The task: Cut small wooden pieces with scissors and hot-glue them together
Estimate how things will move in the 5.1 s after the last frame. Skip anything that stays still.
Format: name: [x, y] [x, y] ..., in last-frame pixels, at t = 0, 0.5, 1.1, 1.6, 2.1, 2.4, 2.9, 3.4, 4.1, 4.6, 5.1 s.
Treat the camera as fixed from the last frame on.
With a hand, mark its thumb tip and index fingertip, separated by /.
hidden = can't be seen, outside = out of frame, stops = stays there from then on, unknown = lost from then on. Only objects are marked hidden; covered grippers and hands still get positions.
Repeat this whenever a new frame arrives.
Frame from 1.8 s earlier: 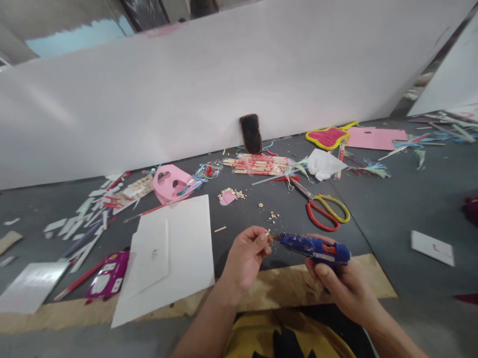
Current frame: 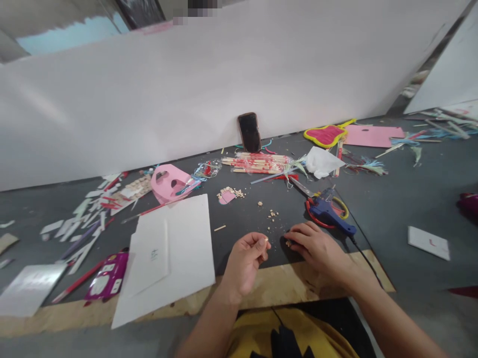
tiny cut wooden piece: [267, 240] [273, 246] [275, 249] [275, 251] hidden hidden hidden hidden hidden hidden hidden
small glued cluster of wooden pieces: [288, 243] [281, 247] [279, 250] [279, 251] [278, 255] [277, 258] stops
left hand: [267, 238]/[267, 242] [274, 244]/[273, 248] [279, 248]/[276, 250] [277, 250]/[277, 250] [278, 252]/[280, 258] [276, 252]/[279, 261] [278, 253]/[279, 264] [276, 250]/[282, 260] [279, 256]/[281, 262] [282, 261]/[280, 262] [284, 262]/[280, 262]
right hand: [294, 241]/[284, 238] [285, 250]/[280, 247] [283, 253]/[278, 249] [284, 254]/[278, 250] [283, 258]/[276, 253] [283, 260]/[275, 255] stops

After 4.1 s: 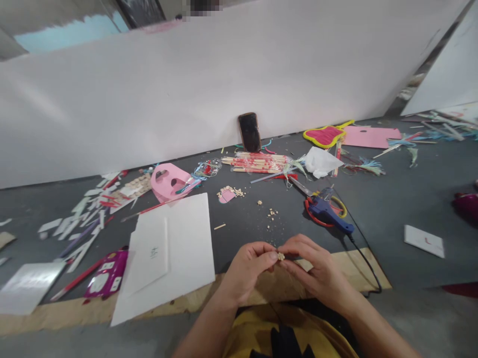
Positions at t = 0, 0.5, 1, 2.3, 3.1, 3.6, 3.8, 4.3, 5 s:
left hand: [279, 253]/[281, 259] [282, 257]/[280, 259] [284, 259]/[280, 259] [274, 248]/[279, 260] [272, 254]/[281, 250] [274, 253]/[264, 228] [274, 253]/[265, 230] stops

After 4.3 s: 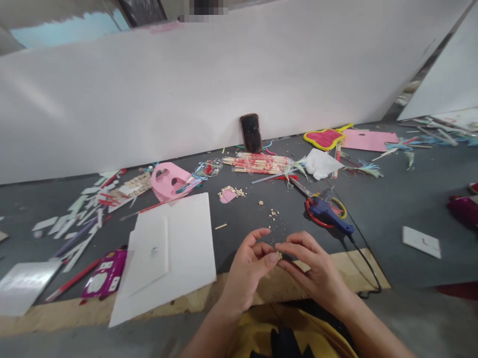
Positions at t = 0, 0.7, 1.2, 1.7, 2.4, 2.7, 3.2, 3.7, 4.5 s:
small glued cluster of wooden pieces: [279, 256] [277, 258] [274, 253] [262, 241] [271, 248] [276, 249] [270, 196] stops
small glued cluster of wooden pieces: [261, 202] [261, 202] [261, 202] [261, 202] [261, 202] [261, 202] [261, 202] [261, 202] [272, 193]
left hand: [277, 252]/[269, 232] [278, 255]/[267, 233] [275, 251]/[268, 234] [260, 239]/[261, 236] [277, 248]/[273, 237] [280, 249]/[275, 237] [256, 214]/[258, 206] [257, 208]/[261, 200] [274, 193]/[274, 194]
right hand: [286, 258]/[278, 249] [284, 261]/[275, 256] [285, 259]/[276, 244] [296, 252]/[294, 243] [282, 254]/[273, 247] [283, 254]/[275, 249] [274, 196]/[270, 194] [284, 196]/[277, 189] [307, 236]/[297, 233]

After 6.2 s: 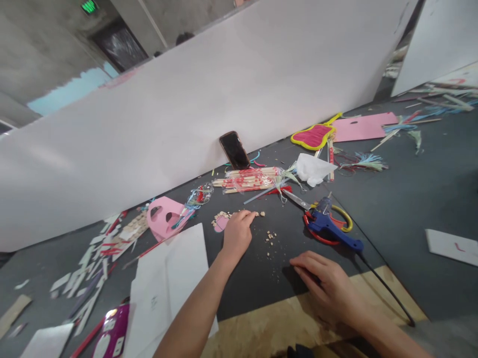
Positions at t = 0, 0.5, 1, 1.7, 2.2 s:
small glued cluster of wooden pieces: [256, 214] [256, 213] [263, 228] [279, 263] [273, 273]
left hand: [246, 223]/[258, 214] [253, 218]/[257, 212] [265, 216]/[265, 214] [277, 263]/[281, 260] [272, 278]/[276, 274]
right hand: [298, 268]/[288, 266] [299, 267]/[289, 267] [300, 267]/[290, 264] [280, 259]/[281, 265] [277, 270]/[280, 282]

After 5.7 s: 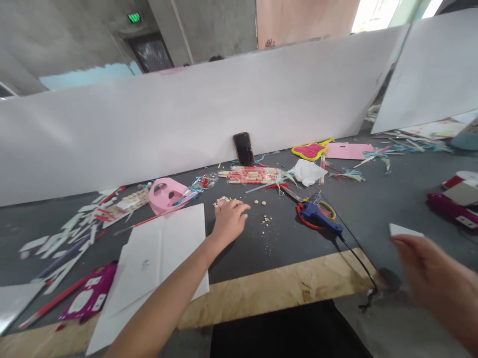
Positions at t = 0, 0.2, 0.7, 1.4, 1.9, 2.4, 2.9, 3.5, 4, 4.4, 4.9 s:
small glued cluster of wooden pieces: [256, 202] [256, 202] hidden hidden hidden hidden hidden hidden hidden [272, 239] [271, 248]
left hand: [245, 214]/[250, 209] [255, 208]/[258, 203] [262, 204]/[262, 204] [265, 205]/[263, 203] [265, 204]/[264, 204] [263, 207]/[263, 204] [257, 209]/[259, 205] [265, 205]/[264, 202] [267, 208]/[267, 208] [269, 240]/[272, 237] [266, 251]/[272, 247]

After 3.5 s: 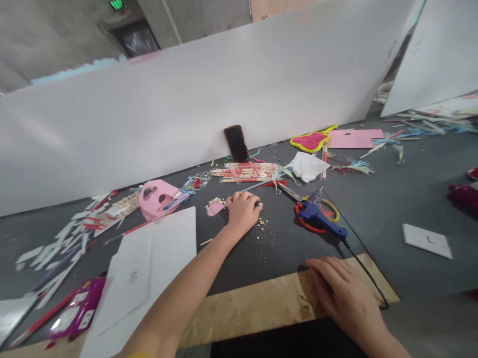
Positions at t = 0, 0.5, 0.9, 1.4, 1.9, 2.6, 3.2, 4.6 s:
small glued cluster of wooden pieces: hidden hidden [266, 248] [264, 260] [263, 262] [263, 269] [263, 273] [261, 274]
left hand: [261, 206]/[260, 202] [263, 210]/[262, 209] [263, 249]/[266, 246] [259, 263]/[266, 258] [260, 267]/[264, 259] [262, 272]/[265, 264] [262, 275]/[266, 267] [257, 276]/[263, 268]
right hand: [315, 272]/[306, 264] [315, 272]/[307, 264] [294, 276]/[278, 256] [290, 277]/[268, 262] [288, 279]/[270, 267] [288, 283]/[266, 273] [288, 283]/[263, 272] [286, 284]/[261, 275]

